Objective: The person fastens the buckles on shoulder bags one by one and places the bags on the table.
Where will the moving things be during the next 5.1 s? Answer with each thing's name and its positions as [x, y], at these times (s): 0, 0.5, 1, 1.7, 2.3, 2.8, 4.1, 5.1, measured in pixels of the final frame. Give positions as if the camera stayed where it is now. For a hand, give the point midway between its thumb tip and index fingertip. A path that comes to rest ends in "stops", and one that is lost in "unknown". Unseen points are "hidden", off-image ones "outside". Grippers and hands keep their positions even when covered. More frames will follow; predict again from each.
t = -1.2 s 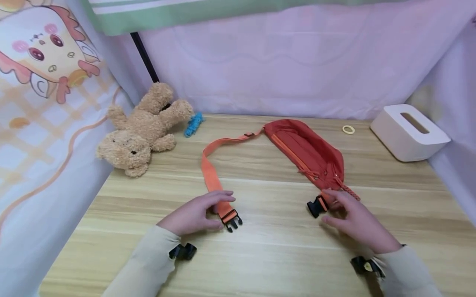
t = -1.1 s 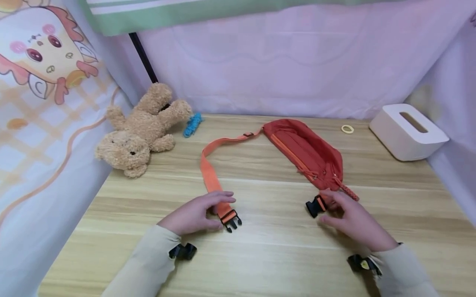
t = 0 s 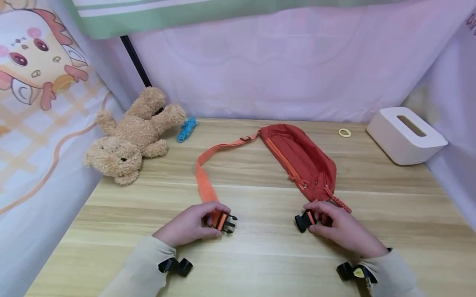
red shoulder bag with orange strap: [300, 159] [299, 159] [299, 159] [297, 156] [293, 153] stops
left hand: [223, 222] [221, 214] [221, 214] [223, 207] [229, 205] [231, 204] [244, 201] [247, 200]
right hand: [302, 217] [302, 216] [301, 214] [295, 204] [287, 197] [287, 196] [282, 194] [279, 194]

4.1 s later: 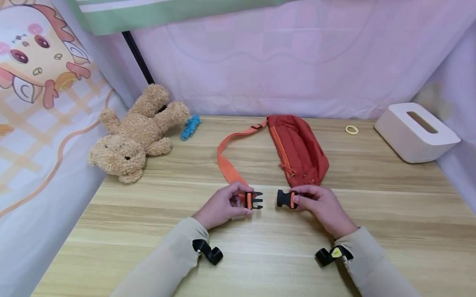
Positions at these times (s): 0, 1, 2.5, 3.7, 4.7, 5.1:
left hand: [250, 201] [253, 199] [254, 199] [257, 198] [263, 200] [262, 197]
right hand: [288, 194] [285, 193] [281, 193] stops

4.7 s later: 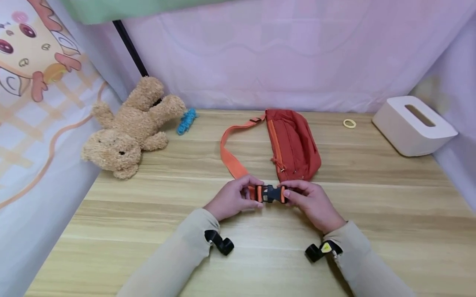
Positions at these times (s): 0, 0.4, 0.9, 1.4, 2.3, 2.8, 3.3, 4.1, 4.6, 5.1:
left hand: [260, 195] [259, 192] [255, 187] [252, 188] [251, 191] [252, 193] [251, 194] [251, 194] [252, 197] [251, 192]

